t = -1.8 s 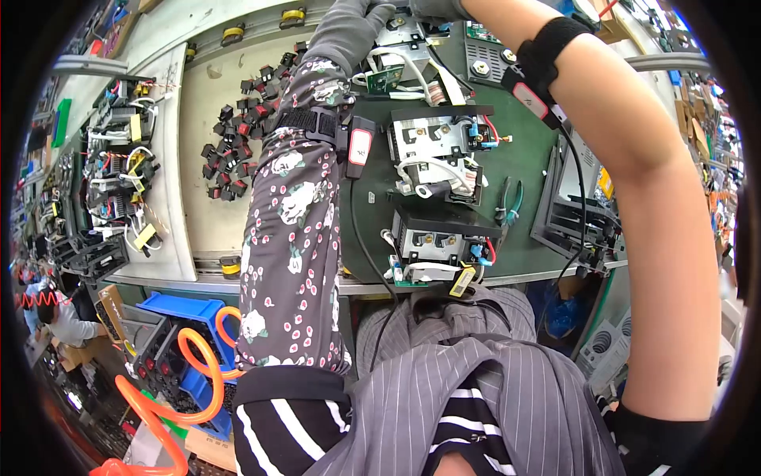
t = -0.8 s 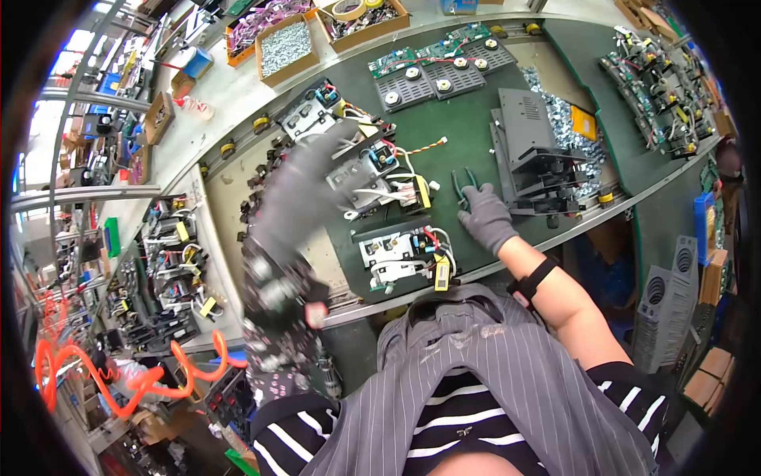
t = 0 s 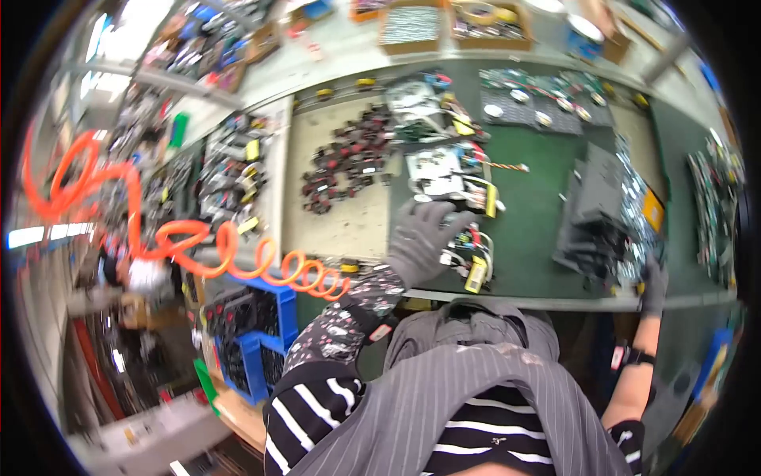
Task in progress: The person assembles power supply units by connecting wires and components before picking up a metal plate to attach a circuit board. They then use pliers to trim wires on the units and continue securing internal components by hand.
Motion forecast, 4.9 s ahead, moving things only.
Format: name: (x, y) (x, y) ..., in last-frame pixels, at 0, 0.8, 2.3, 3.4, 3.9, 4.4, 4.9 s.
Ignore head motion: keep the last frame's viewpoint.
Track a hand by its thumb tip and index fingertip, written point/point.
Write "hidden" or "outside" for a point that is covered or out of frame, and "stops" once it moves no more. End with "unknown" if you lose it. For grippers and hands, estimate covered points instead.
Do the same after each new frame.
teal-handled pliers: hidden hidden (606, 279) (682, 274) (647, 275) (674, 329) (695, 316)
green conveyor pallet: (523, 190) (475, 198) (384, 173) (389, 164) stops
green conveyor pallet: (696, 196) (696, 196) (696, 196) (718, 224) (689, 218) (631, 210) (607, 205)
left hand: (445, 246)/(470, 217) (338, 288)/(326, 279) (389, 286)/(372, 269) (594, 276)/(579, 260) (633, 255)/(640, 231) (572, 259)/(573, 220) (543, 215)/(543, 183)
right hand: (651, 255)/(648, 256) (593, 260)/(591, 252) (596, 292)/(591, 287) (684, 284)/(684, 283) (644, 291)/(644, 286) (673, 347)/(668, 337) (685, 325)/(692, 316)

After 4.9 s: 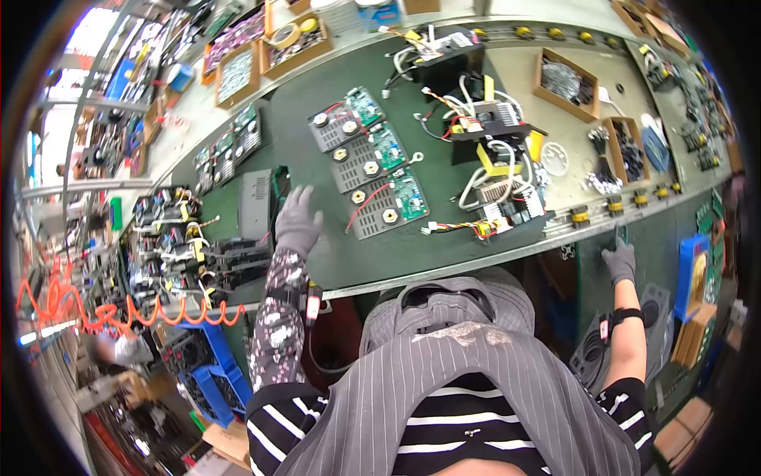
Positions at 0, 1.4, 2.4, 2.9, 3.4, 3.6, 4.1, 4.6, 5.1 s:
teal-handled pliers: (621, 238) (551, 234) stops
green conveyor pallet: (398, 173) (342, 165) stops
vented metal plate with circuit board: (345, 119) (283, 131) (286, 124) (296, 95) (304, 152) (315, 169) (304, 178) (324, 183) (318, 184)
vented metal plate with circuit board: (367, 157) (367, 157) (367, 157) (348, 107) (343, 121) (341, 124) (321, 135) stops
vented metal plate with circuit board: (388, 203) (373, 131) (386, 111) (383, 141) (369, 87) (358, 83) (317, 89) stops
left hand: (320, 214)/(310, 188) (313, 159)/(311, 155) (307, 146)/(314, 142) (308, 116)/(308, 108) (348, 166)/(347, 152) (355, 177)/(355, 167) (341, 189)/(330, 175) (365, 210)/(357, 186) (363, 190)/(345, 167)
right hand: (606, 253)/(616, 239) (392, 131)/(399, 122) (408, 125)/(415, 125) (376, 168)/(371, 174) (397, 86)/(401, 82) (386, 77)/(379, 72) (337, 79)/(361, 65) (338, 115)/(355, 112) (342, 102)/(351, 94)

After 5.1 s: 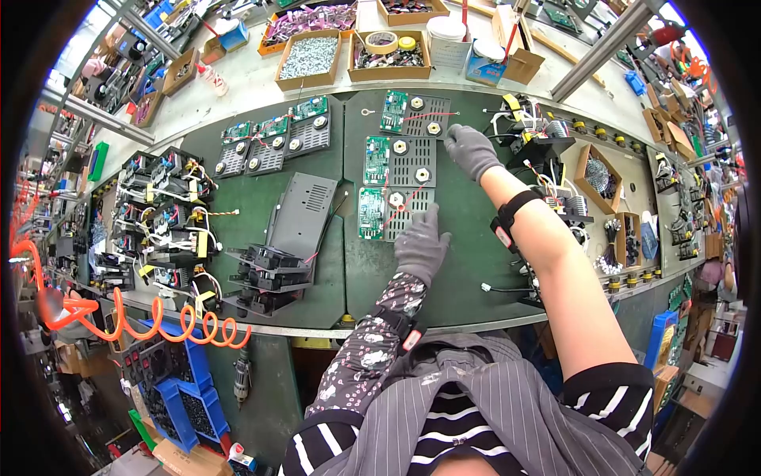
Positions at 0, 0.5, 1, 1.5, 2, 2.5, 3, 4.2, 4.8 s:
vented metal plate with circuit board: (396, 214) (389, 213) (400, 155) (402, 146) stops
vented metal plate with circuit board: (400, 162) (400, 160) (453, 188) (408, 194) (408, 197) (406, 200) (408, 214) (402, 206) (404, 203)
vented metal plate with circuit board: (415, 115) (415, 115) (415, 115) (415, 115) (415, 115) (415, 115) (415, 115) (416, 115) (440, 107)
left hand: (446, 235)/(433, 207) (412, 248)/(418, 236) (394, 193)/(400, 185) (356, 132)/(349, 119) (390, 213)/(378, 197) (390, 190)/(379, 176) (388, 201)/(373, 183) (385, 197)/(368, 187) (382, 186)/(375, 179)
right hand: (445, 140)/(451, 134) (431, 161)/(428, 163) (463, 231)/(460, 227) (425, 224)/(422, 218) (423, 224)/(413, 240) (412, 232)/(411, 245) (442, 219)/(444, 239) (449, 122)/(452, 127) (449, 128)/(447, 127)

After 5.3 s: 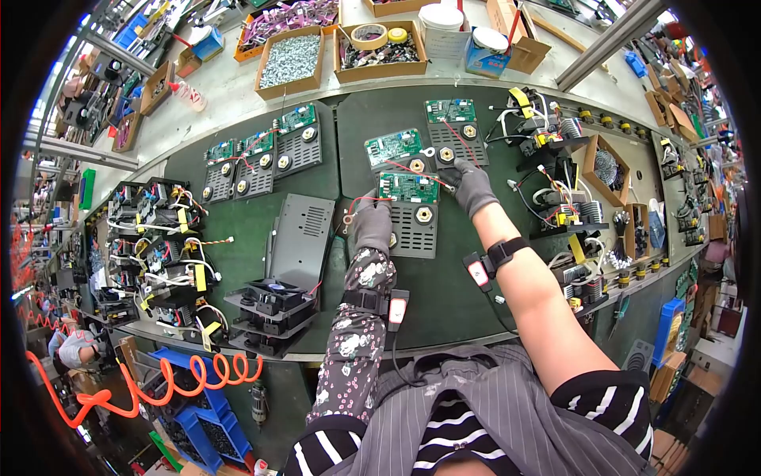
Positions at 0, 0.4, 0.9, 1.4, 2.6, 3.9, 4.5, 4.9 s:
vented metal plate with circuit board: (397, 155) (380, 125) (376, 113) (382, 115) stops
vented metal plate with circuit board: (408, 215) (392, 180) (391, 170) (404, 176) stops
vented metal plate with circuit board: (455, 133) (445, 125) (434, 111) stops
wired power supply unit: (579, 283) (579, 283) (579, 283) (579, 283) (600, 301) (572, 290) stops
left hand: (385, 197)/(379, 191) (366, 169)/(360, 161) (371, 160)/(350, 156) (412, 265)/(409, 239) (589, 278)/(599, 272) (533, 312)/(525, 280) (564, 256)/(547, 248) (565, 257)/(549, 248)
right hand: (457, 159)/(450, 156) (441, 152)/(434, 151) (440, 134)/(427, 146) (454, 176)/(447, 169) (597, 302)/(579, 298) (587, 267)/(568, 261) (592, 274)/(583, 261) (588, 283)/(586, 261)

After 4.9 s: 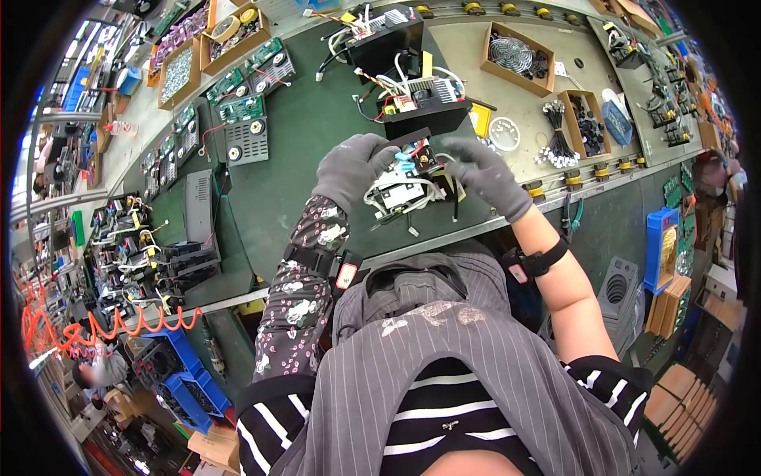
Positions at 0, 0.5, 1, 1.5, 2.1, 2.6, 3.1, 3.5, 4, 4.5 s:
wired power supply unit: (409, 181) (403, 185) (401, 186) (397, 184) (401, 185) (401, 188) (399, 190) (404, 192) (417, 199) (414, 203)
left hand: (397, 151)/(385, 148) (394, 150)/(382, 146) (399, 154)/(384, 151) (403, 153)/(388, 150) (407, 152)/(391, 151) (409, 154)/(394, 152) (409, 152)/(392, 150) (408, 150)/(394, 146) (407, 150)/(399, 145) (410, 153)/(403, 147)
right hand: (449, 176)/(441, 150) (404, 157)/(405, 149) (442, 161)/(444, 151) (441, 161)/(446, 154) (443, 161)/(446, 154) (450, 161)/(452, 159) (444, 164)/(443, 164) (439, 164)/(445, 156) (421, 173)/(411, 166) (415, 180)/(421, 171)

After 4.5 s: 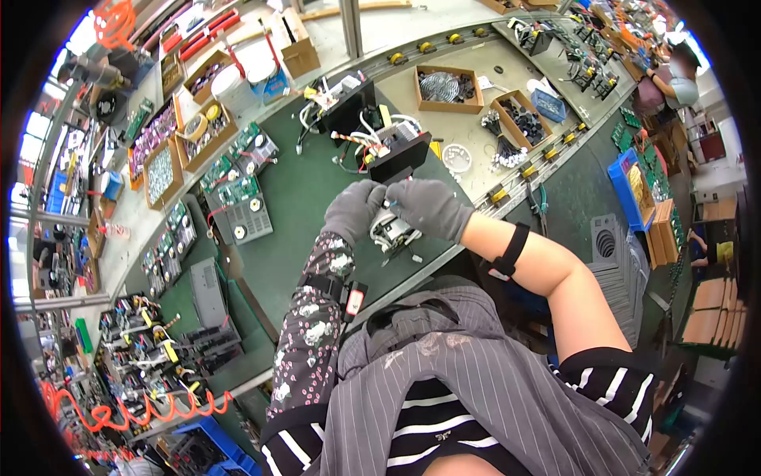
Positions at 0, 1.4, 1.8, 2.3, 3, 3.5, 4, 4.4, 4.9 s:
right hand: (394, 207)/(396, 199) (409, 209)/(413, 203) (397, 181)/(395, 191) (401, 191)/(400, 186) (416, 185)/(429, 186) (424, 186)/(435, 188) (421, 186)/(431, 187) (413, 194)/(430, 198) (417, 193)/(430, 195)

